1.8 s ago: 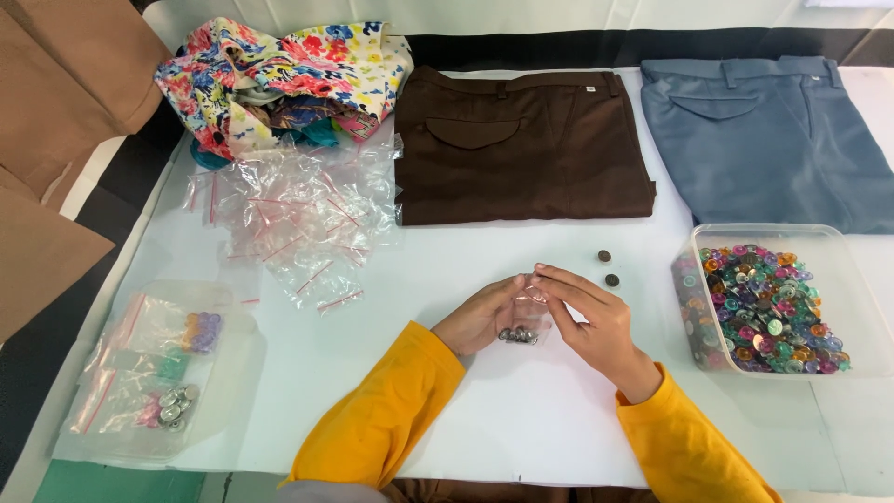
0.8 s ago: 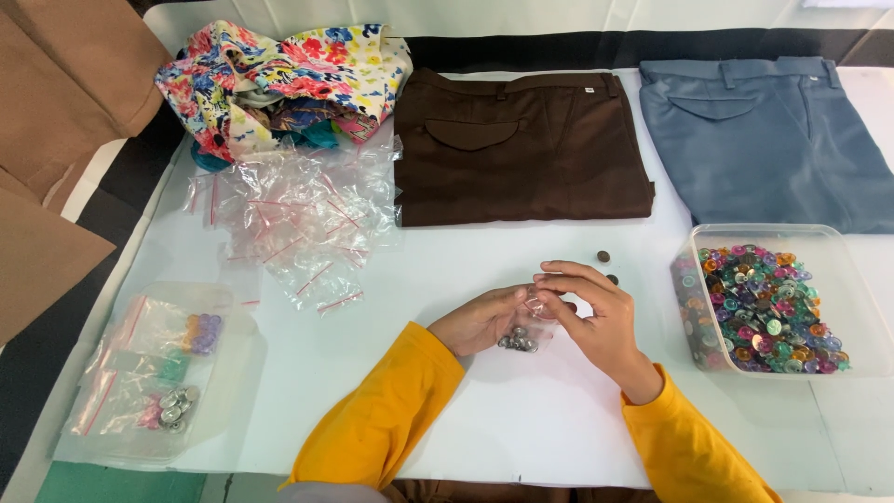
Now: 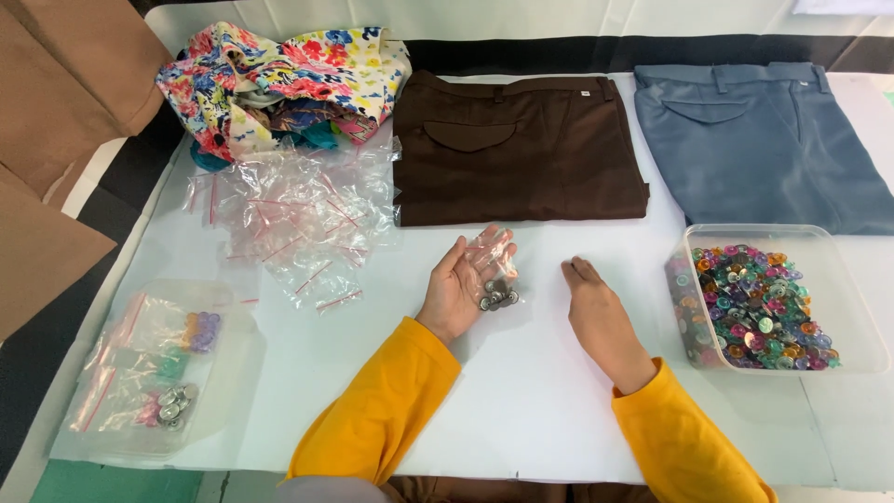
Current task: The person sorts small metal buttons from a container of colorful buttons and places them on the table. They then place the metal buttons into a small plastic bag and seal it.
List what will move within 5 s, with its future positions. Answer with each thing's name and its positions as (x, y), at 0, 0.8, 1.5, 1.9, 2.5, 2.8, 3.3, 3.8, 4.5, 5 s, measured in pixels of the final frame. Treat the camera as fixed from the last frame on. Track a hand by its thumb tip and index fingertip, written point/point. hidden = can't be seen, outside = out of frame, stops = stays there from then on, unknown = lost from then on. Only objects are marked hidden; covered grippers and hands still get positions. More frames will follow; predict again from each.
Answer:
small zip bag of dark metal buttons: (492, 272) (519, 312) (537, 265) (526, 269) (541, 282) (542, 283) (545, 289) stops
left hand: (463, 237)/(495, 227) (520, 278)/(548, 278) (462, 237)/(486, 219) (526, 289)/(521, 290) (530, 302)/(525, 297) (532, 306)/(526, 300) (536, 310)/(533, 300) (532, 302)/(531, 288) (537, 312)/(527, 298) (524, 288)/(526, 285)
right hand: (584, 288)/(565, 264) (545, 292)/(527, 287) (544, 276)/(530, 285) (543, 283)/(527, 269) (546, 279)/(539, 278) (547, 277)/(540, 273) (538, 283)/(535, 281) (540, 285)/(536, 280) (535, 289)/(536, 283) (547, 278)/(537, 268)

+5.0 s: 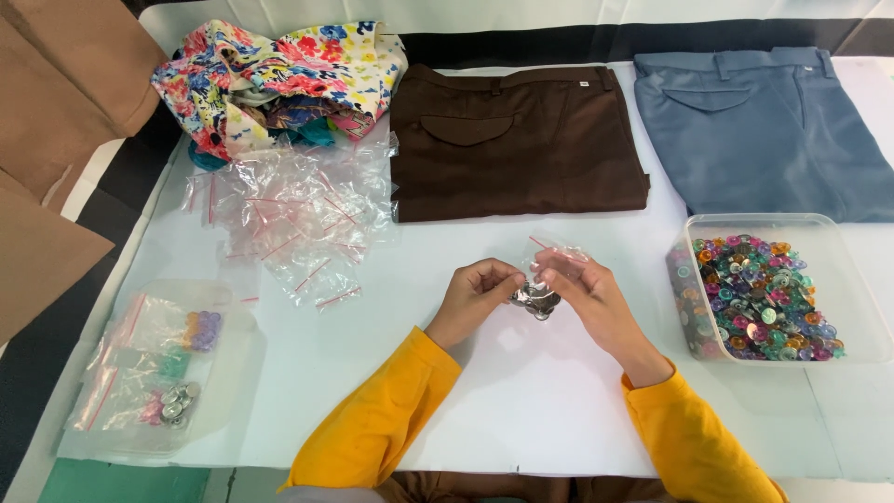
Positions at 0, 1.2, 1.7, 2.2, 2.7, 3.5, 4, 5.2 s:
left hand: (522, 281)/(524, 278) (533, 296)/(527, 283) (532, 302)/(527, 285) (543, 304)/(536, 277) (540, 307)/(534, 279) (533, 289)/(530, 285) (528, 280)/(526, 290) (530, 281)/(534, 279)
right hand: (544, 270)/(534, 261) (542, 282)/(542, 263) (536, 289)/(534, 273) (548, 287)/(542, 285) (543, 289)/(537, 272) (537, 286)/(531, 270) (535, 293)/(534, 267) (549, 280)/(546, 262)

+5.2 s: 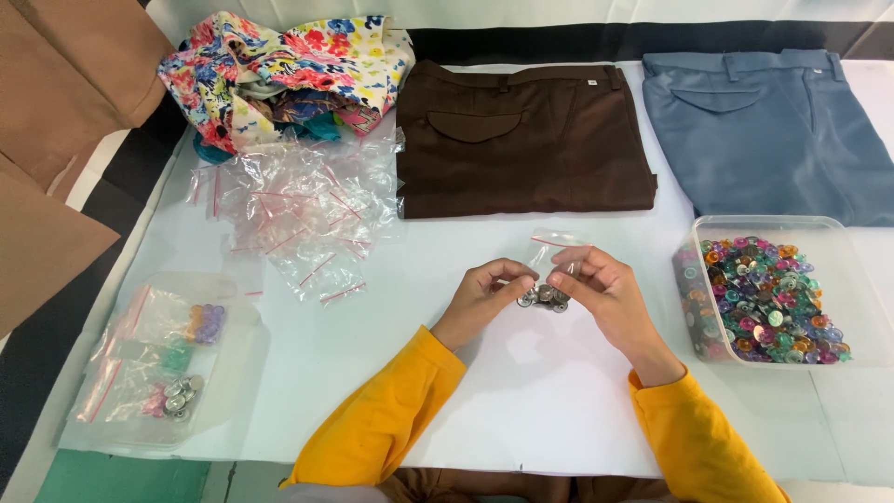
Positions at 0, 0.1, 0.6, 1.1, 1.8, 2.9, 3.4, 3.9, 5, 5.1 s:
small zip bag of dark metal buttons: (548, 277) (548, 275) (547, 285) (536, 294) (533, 294) (535, 299) (532, 292) (533, 290) (525, 293) (520, 294)
left hand: (533, 280)/(537, 278) (533, 281)/(534, 281) (532, 282)/(538, 270) (520, 274)/(523, 274) (524, 273)/(524, 279) (530, 283)/(527, 284) (520, 273)/(516, 282) (521, 272)/(521, 275) (523, 275)/(516, 280) (524, 281)/(516, 284)
right hand: (553, 279)/(550, 261) (553, 276)/(549, 262) (553, 276)/(547, 272) (558, 268)/(548, 279) (551, 279)/(549, 283) (545, 283)/(546, 294) (553, 275)/(547, 281) (558, 271)/(546, 276) (540, 284)/(530, 264) (541, 283)/(531, 277)

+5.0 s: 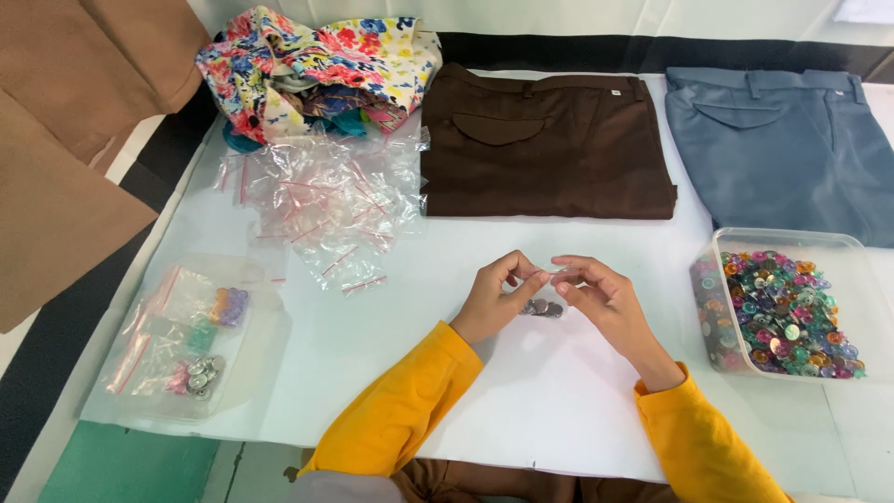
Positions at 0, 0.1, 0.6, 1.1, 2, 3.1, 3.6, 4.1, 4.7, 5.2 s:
small zip bag of dark metal buttons: (543, 295) (539, 296) (369, 313) (145, 337) (178, 316) (188, 331) (203, 339) (194, 338) (178, 326) (179, 331)
left hand: (543, 277)/(535, 281) (543, 283)/(536, 286) (369, 312)/(367, 307) (124, 357)/(109, 358) (128, 375)/(106, 343) (124, 388)/(108, 346) (135, 395)/(120, 352) (137, 395)/(120, 360) (144, 342)/(138, 344) (152, 340)/(129, 339)
right hand: (560, 286)/(550, 267) (560, 286)/(550, 279) (391, 295)/(380, 291) (151, 313)/(147, 304) (181, 292)/(182, 283) (194, 323)/(178, 318) (212, 325)/(185, 329) (207, 321)/(181, 316) (202, 318)/(173, 280) (194, 274)/(186, 275)

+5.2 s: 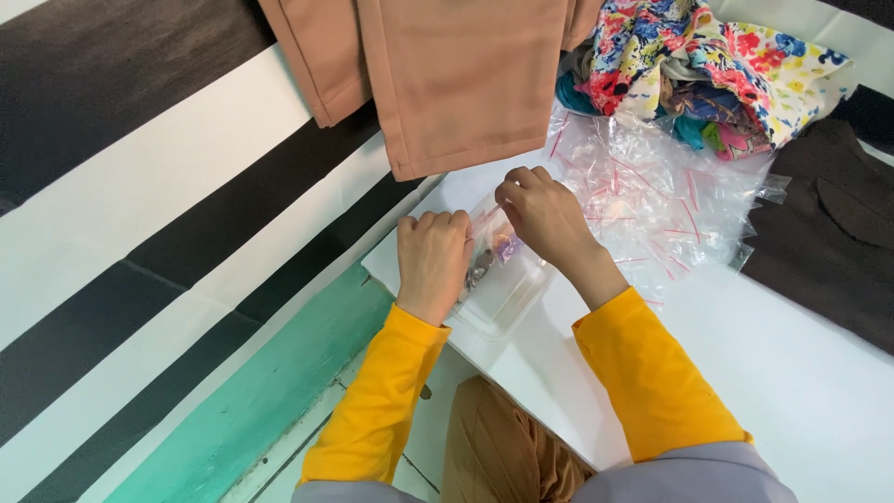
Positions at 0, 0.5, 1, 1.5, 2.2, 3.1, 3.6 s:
left hand: (468, 247)/(462, 238) (475, 244)/(466, 234) (475, 252)/(454, 223) (460, 240)/(448, 242) (454, 245)/(446, 225) (460, 248)/(448, 222) (476, 247)/(457, 207)
right hand: (511, 205)/(508, 203) (513, 203)/(511, 200) (502, 285)/(518, 272) (477, 279)/(504, 281) (490, 278)/(491, 269) (484, 268)/(497, 274) (486, 264)/(500, 265)

